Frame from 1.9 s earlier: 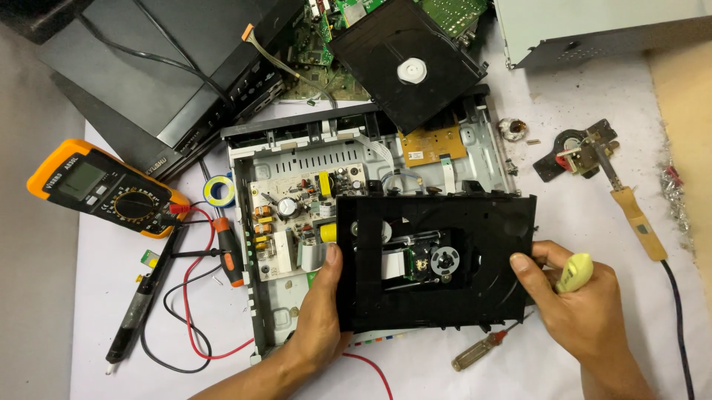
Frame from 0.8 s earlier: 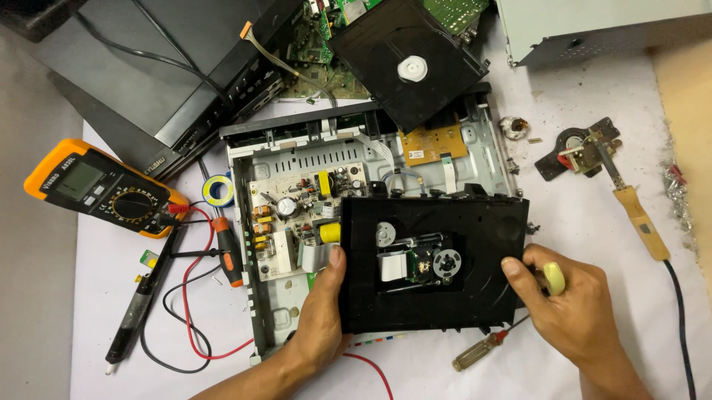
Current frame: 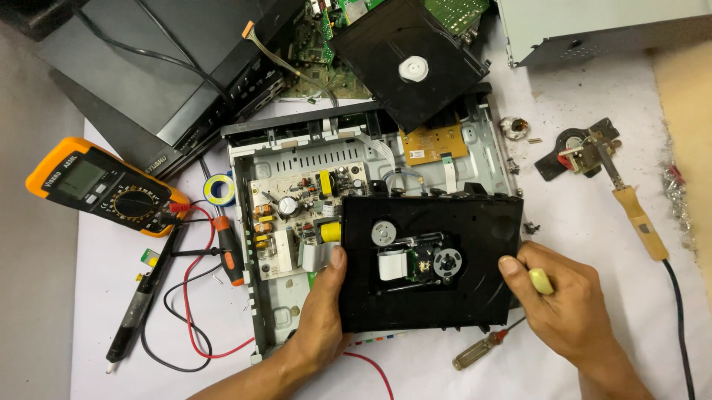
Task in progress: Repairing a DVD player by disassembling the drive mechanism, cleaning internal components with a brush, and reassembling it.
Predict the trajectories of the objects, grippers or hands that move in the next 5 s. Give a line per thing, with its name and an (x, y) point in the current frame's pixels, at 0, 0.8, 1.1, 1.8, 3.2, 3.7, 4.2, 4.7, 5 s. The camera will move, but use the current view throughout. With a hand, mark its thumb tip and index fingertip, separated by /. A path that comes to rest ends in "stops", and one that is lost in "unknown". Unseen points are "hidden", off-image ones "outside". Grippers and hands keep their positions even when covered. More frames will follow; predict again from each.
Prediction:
black DVD drive mechanism: (429, 263) (435, 260) (427, 265) (433, 268) (410, 242) (422, 254) (415, 245) stops
yellow-handled paintbrush: (541, 282) (596, 272) (526, 293) (547, 295) (587, 303) hidden hidden hidden hidden
left hand: (337, 251)/(377, 236) (326, 241)/(373, 228) (338, 245)/(383, 233) (347, 252)/(396, 257) (306, 240)/(352, 215) (367, 276)/(370, 271) (370, 265)/(363, 272) stops
right hand: (509, 259)/(543, 293) (556, 252)/(586, 289) (505, 266)/(538, 295) (518, 263)/(546, 298) (571, 293)/(591, 274) (515, 300)/(529, 215) (483, 285)/(505, 213) (482, 282)/(507, 217) (491, 275)/(503, 215)

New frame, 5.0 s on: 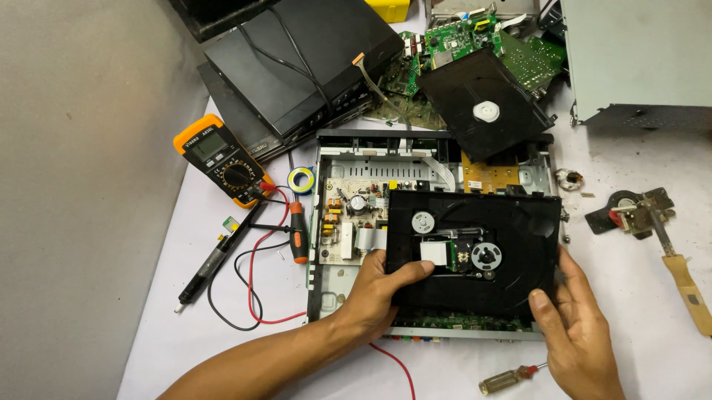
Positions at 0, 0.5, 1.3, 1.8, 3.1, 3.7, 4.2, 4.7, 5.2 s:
black DVD drive mechanism: (473, 253) (473, 255) (489, 243) (489, 238) (457, 246) (462, 260) (470, 259) (466, 255) (464, 257)
left hand: (432, 265)/(423, 269) (432, 266)/(423, 274) (432, 281)/(438, 240) (435, 284)/(402, 289) (429, 257)/(430, 228) (442, 273)/(404, 229) (451, 276)/(438, 231) (450, 275)/(433, 228) (448, 275)/(428, 227)
right hand: (536, 294)/(553, 245) (552, 293)/(548, 252) (564, 290)/(554, 240) (520, 321)/(553, 250) (534, 301)/(537, 253) (515, 297)/(519, 265) (522, 292)/(514, 267) (513, 298)/(509, 258) (510, 298)/(506, 261)

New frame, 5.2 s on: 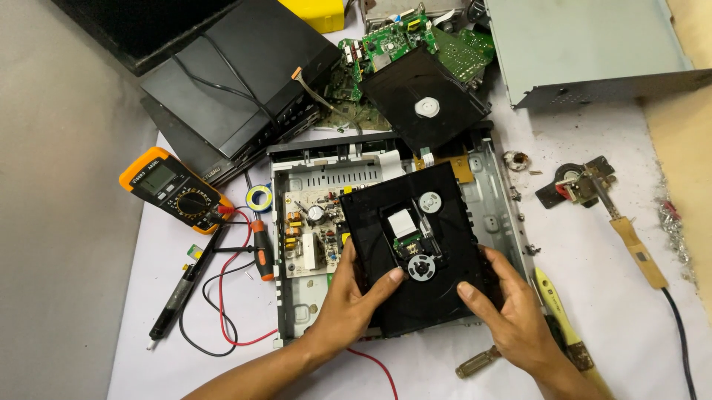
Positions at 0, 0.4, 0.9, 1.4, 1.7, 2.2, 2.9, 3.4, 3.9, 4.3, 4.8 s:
black DVD drive mechanism: (416, 250) (404, 255) (405, 269) (405, 269) (407, 275) (409, 276) (409, 277) (406, 272) (384, 246) (269, 176) (264, 166)
left hand: (398, 270)/(380, 226) (370, 255)/(375, 231) (367, 254)/(378, 234) (361, 248)/(379, 230) (360, 247)/(383, 235) (348, 243)/(373, 231) (346, 241)/(375, 226) (352, 242)/(382, 230) (320, 228)/(353, 220) (200, 189)/(232, 159) (182, 182)/(241, 163)
right hand: (462, 283)/(459, 248) (503, 285)/(479, 249) (447, 248)/(444, 212) (444, 248)/(431, 214) (451, 251)/(446, 209) (459, 254)/(457, 207) (459, 260)/(460, 209) (457, 257)/(457, 207) (514, 231)/(526, 174) (536, 226)/(537, 180) (455, 148)/(444, 161)

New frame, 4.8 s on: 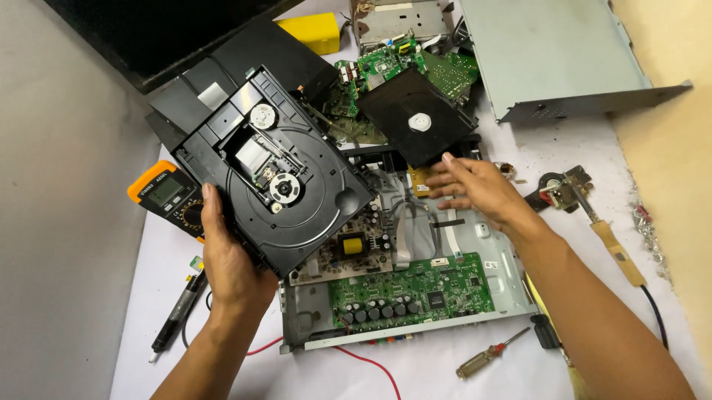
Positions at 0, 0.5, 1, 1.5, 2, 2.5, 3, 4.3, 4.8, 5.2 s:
black DVD drive mechanism: (273, 170) (286, 169) (342, 193) (374, 216) (382, 228) (384, 234) (376, 233) (373, 231) (372, 228) (375, 223)
black plastic drive cover: (415, 117) (433, 126) (494, 110) (504, 124) (514, 140) (394, 216) (378, 223) (377, 223) (376, 221) (381, 215)
left hand: (199, 184)/(250, 168) (238, 194)/(256, 180) (299, 203)/(310, 210) (322, 213)/(310, 213) (334, 221)/(318, 222) (326, 222)/(320, 218) (310, 219)/(347, 207) (313, 218)/(312, 218) (331, 221)/(324, 205) (339, 225)/(341, 200)
right hand: (445, 155)/(434, 168) (453, 159)/(450, 165) (512, 180)/(520, 208) unknown

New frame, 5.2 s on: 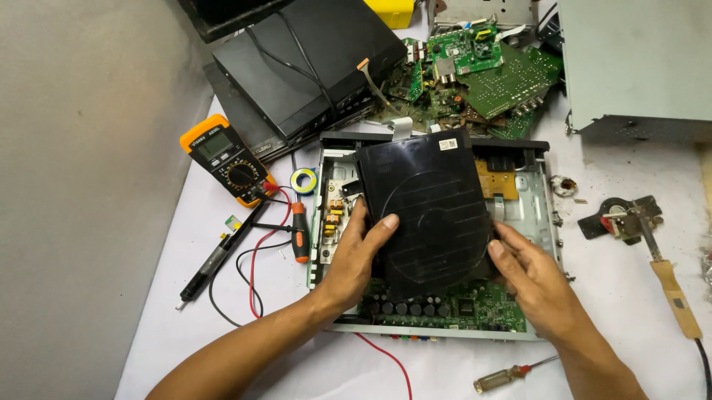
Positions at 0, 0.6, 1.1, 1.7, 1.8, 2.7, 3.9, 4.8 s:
black DVD drive mechanism: (423, 220) (424, 215) (428, 223) (428, 234) (426, 231) (431, 237) (467, 257) (442, 229)
black plastic drive cover: (428, 212) (427, 211) (430, 223) (428, 235) (426, 231) (430, 239) (465, 273) (443, 239)
left hand: (390, 216)/(391, 189) (406, 235)/(394, 186) (407, 238)/(401, 189) (387, 234)/(396, 199) (383, 228)/(397, 201) (391, 223)/(408, 207) (419, 275)/(421, 236) (415, 235)/(405, 209)
right hand: (495, 247)/(493, 216) (493, 266)/(489, 229) (506, 254)/(490, 229) (515, 254)/(491, 239) (516, 255)/(492, 238) (503, 259)/(492, 238) (547, 263)/(567, 235) (497, 253)/(510, 223)

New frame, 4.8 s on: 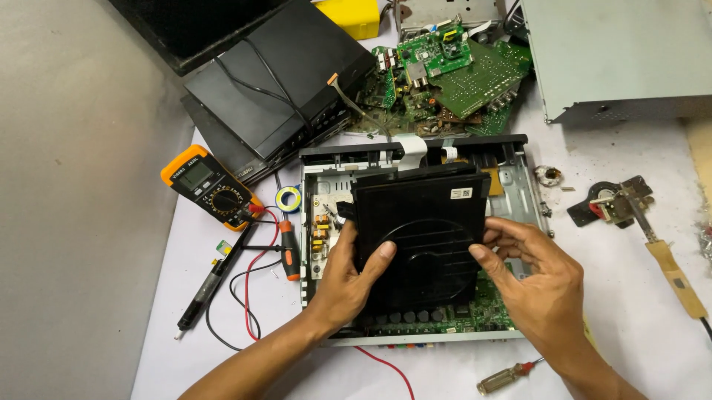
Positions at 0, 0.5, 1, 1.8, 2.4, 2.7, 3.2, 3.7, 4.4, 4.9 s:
black DVD drive mechanism: (418, 234) (427, 235) (427, 234) (423, 248) (423, 254) (421, 252) (394, 212) (406, 210) (377, 198) (379, 213)
black plastic drive cover: (421, 244) (430, 246) (431, 243) (424, 258) (426, 260) (423, 258) (394, 209) (407, 207) (375, 196) (377, 210)
left hand: (389, 244)/(383, 217) (396, 254)/(387, 230) (395, 253)/(389, 238) (396, 256)/(390, 240) (388, 251)/(391, 248) (380, 242)/(372, 254) (382, 233)/(367, 200) (389, 253)/(372, 197) (358, 235)/(350, 184) (358, 233)/(353, 201)
right hand: (475, 253)/(486, 222) (480, 253)/(495, 210) (472, 247)/(493, 207) (478, 203)/(473, 173) (478, 199)/(472, 180) (475, 194)/(469, 172) (451, 236)/(451, 208) (473, 240)/(464, 208) (661, 207)/(624, 172) (596, 253)/(587, 243)

